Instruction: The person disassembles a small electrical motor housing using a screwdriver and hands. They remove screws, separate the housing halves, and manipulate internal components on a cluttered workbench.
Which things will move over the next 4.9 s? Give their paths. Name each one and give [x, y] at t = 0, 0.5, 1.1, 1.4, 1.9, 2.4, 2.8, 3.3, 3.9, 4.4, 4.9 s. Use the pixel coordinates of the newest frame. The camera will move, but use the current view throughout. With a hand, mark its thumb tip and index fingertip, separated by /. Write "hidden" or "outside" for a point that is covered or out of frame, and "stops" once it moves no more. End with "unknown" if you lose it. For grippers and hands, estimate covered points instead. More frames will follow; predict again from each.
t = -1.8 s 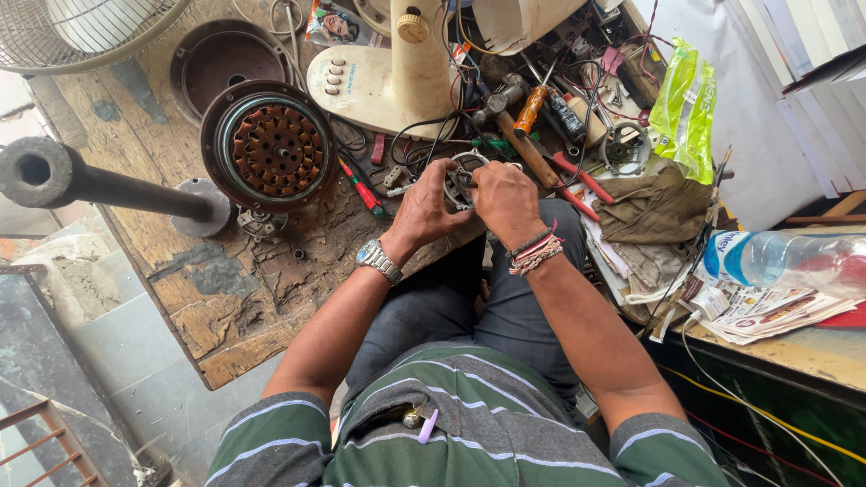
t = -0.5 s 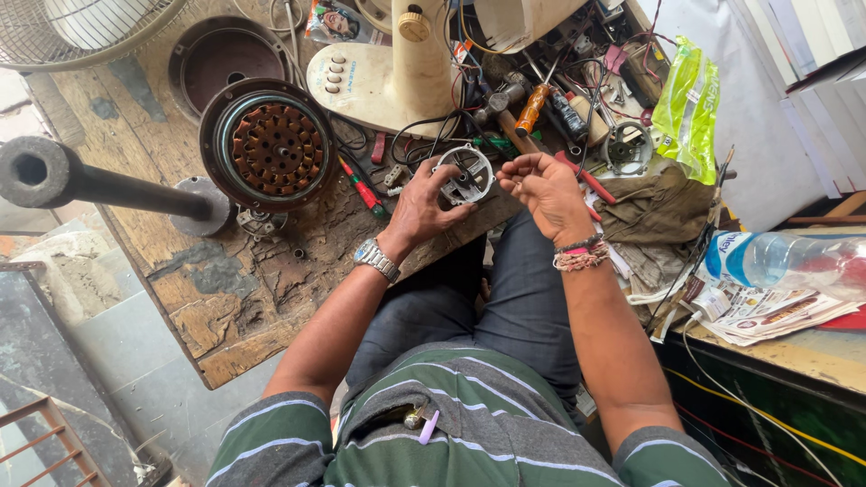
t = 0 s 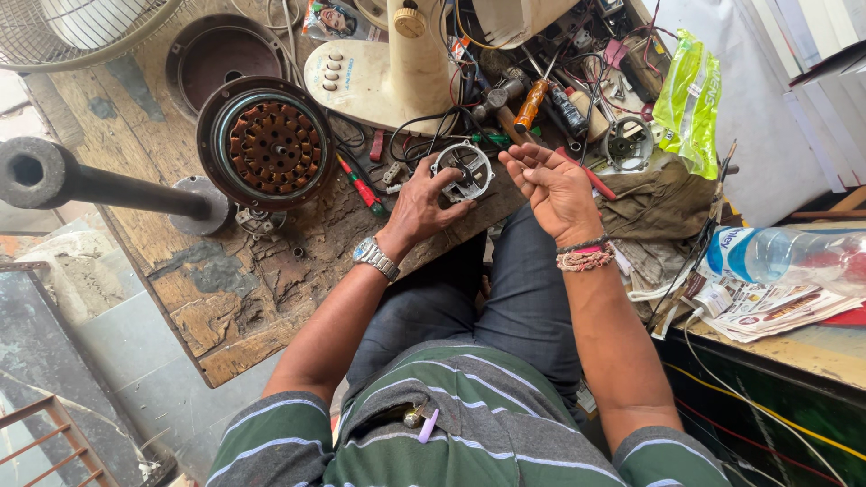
right hand: [531, 167]/[525, 150] [494, 164]/[486, 157] [480, 176]/[471, 170] [480, 178]/[471, 171] [478, 180]/[473, 173] [477, 179]/[474, 173] [474, 179]/[472, 172] [478, 179]/[471, 174] [472, 178]/[471, 171] [469, 173]/[465, 169] [466, 168]/[463, 167]

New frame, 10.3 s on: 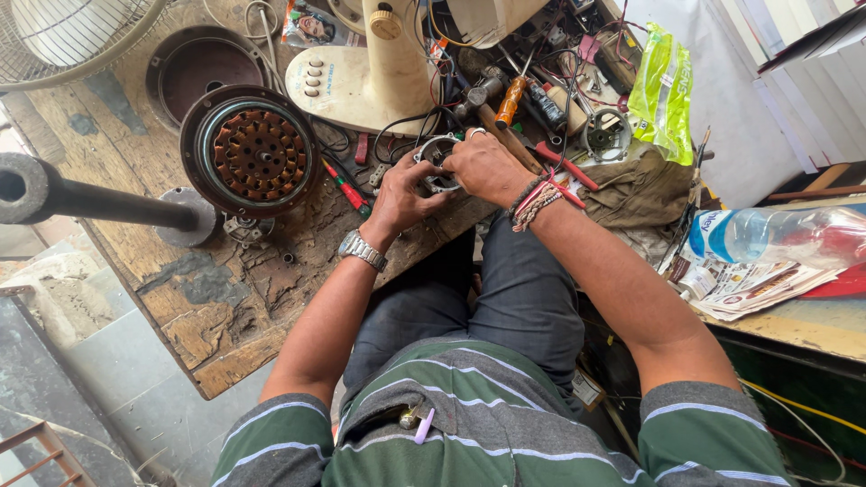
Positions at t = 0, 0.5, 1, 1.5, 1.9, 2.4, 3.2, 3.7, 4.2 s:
orange-handled screwdriver: [518, 85] [518, 85] [518, 85] [518, 85] [518, 85] [518, 85] [519, 90] [526, 84] [580, 114]
right hand: [456, 171]/[450, 170] [457, 168]/[452, 169] [459, 173]/[455, 171] [463, 175]/[465, 174] [461, 177]/[466, 169] [459, 176]/[461, 172] [506, 119]/[500, 107] [515, 104]/[512, 95] [573, 106]/[670, 42]

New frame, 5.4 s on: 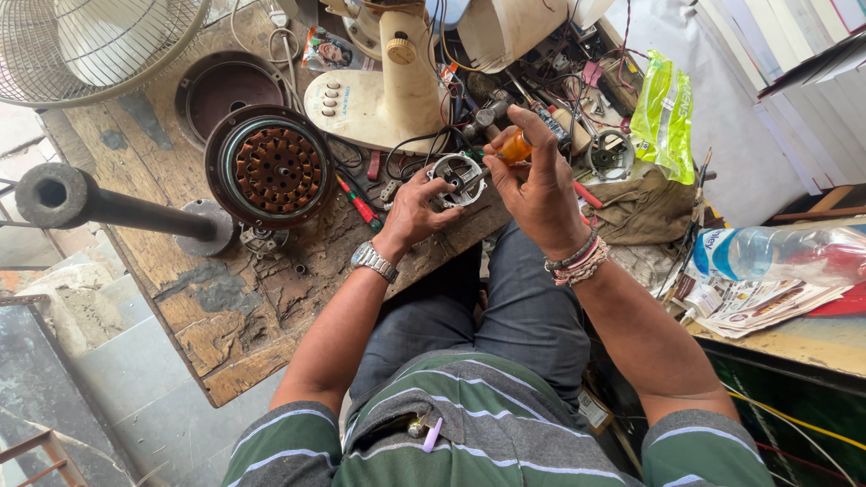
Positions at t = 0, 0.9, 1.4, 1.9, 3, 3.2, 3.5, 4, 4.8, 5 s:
orange-handled screwdriver: [503, 157] [486, 160] [493, 161] [489, 162] [488, 165] [486, 175] [490, 183] [493, 173] [495, 172] [499, 172]
right hand: [487, 158]/[512, 110] [477, 167]/[478, 114] [484, 171]/[486, 116] [481, 174]/[478, 120] [480, 172]/[480, 116] [479, 183]/[473, 131] [483, 195]/[478, 145] [481, 183]/[485, 131] [487, 181]/[485, 135] [490, 181]/[484, 138]

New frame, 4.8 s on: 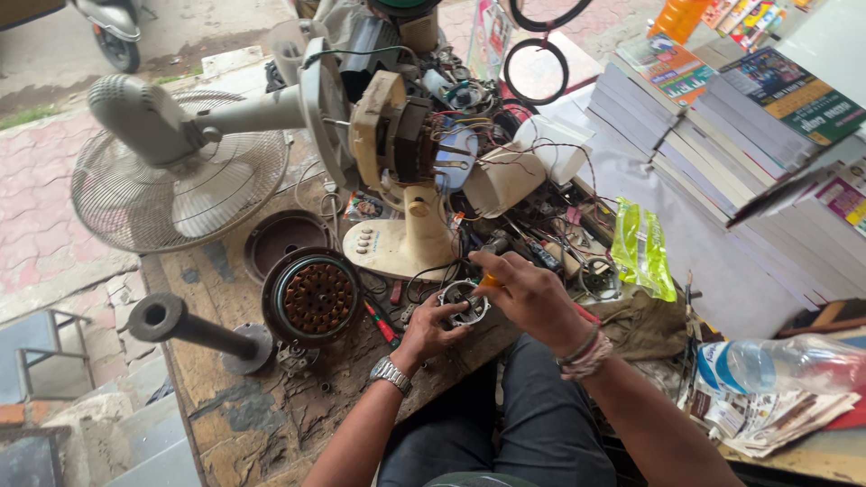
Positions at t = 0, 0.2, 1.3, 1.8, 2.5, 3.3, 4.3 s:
orange-handled screwdriver: [486, 287] [488, 285] [479, 279] [477, 275] [474, 271] [479, 277] [479, 280]
left hand: [468, 331]/[466, 303] [467, 329]/[465, 301] [464, 325]/[463, 299] [463, 323]/[461, 296] [462, 323]/[462, 297] [463, 327]/[446, 272] [462, 328]/[449, 275]
right hand: [479, 293]/[474, 258] [481, 292]/[472, 259] [472, 287]/[465, 252] [469, 283]/[467, 249] [466, 278]/[459, 247] [484, 284]/[464, 258] [488, 286]/[468, 265]

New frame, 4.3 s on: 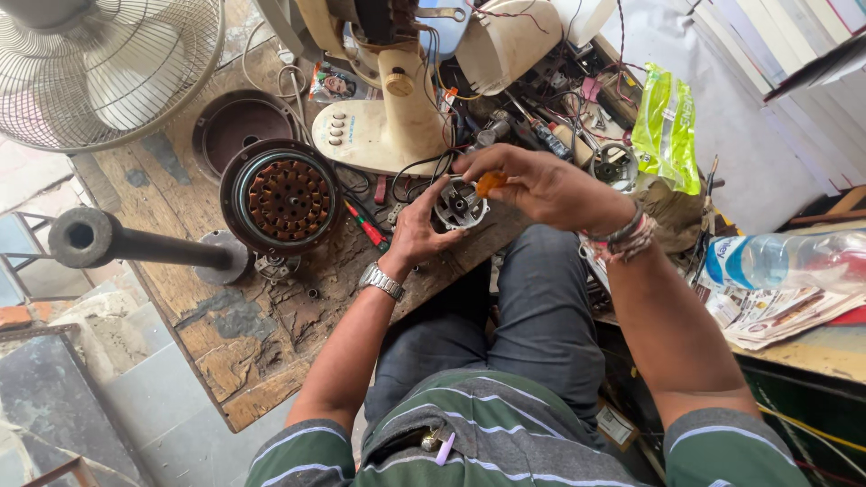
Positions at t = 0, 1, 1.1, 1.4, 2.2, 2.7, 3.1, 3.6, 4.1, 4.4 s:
orange-handled screwdriver: [484, 188] [490, 184] [490, 187] [493, 196] [532, 180] [518, 203] [507, 229] [504, 239] [519, 203] [509, 201]
left hand: [462, 235]/[446, 175] [462, 237]/[448, 176] [462, 236]/[448, 176] [462, 237]/[446, 177] [468, 236]/[453, 176] [480, 241]/[455, 177] stops
right hand: [495, 195]/[470, 171] [483, 196]/[480, 148] [492, 194]/[478, 161] [482, 199]/[488, 167] [529, 183]/[552, 147] [517, 207]/[533, 177] [506, 237]/[522, 223] [502, 248]/[516, 240] [521, 210]/[542, 186] [508, 205]/[524, 183]

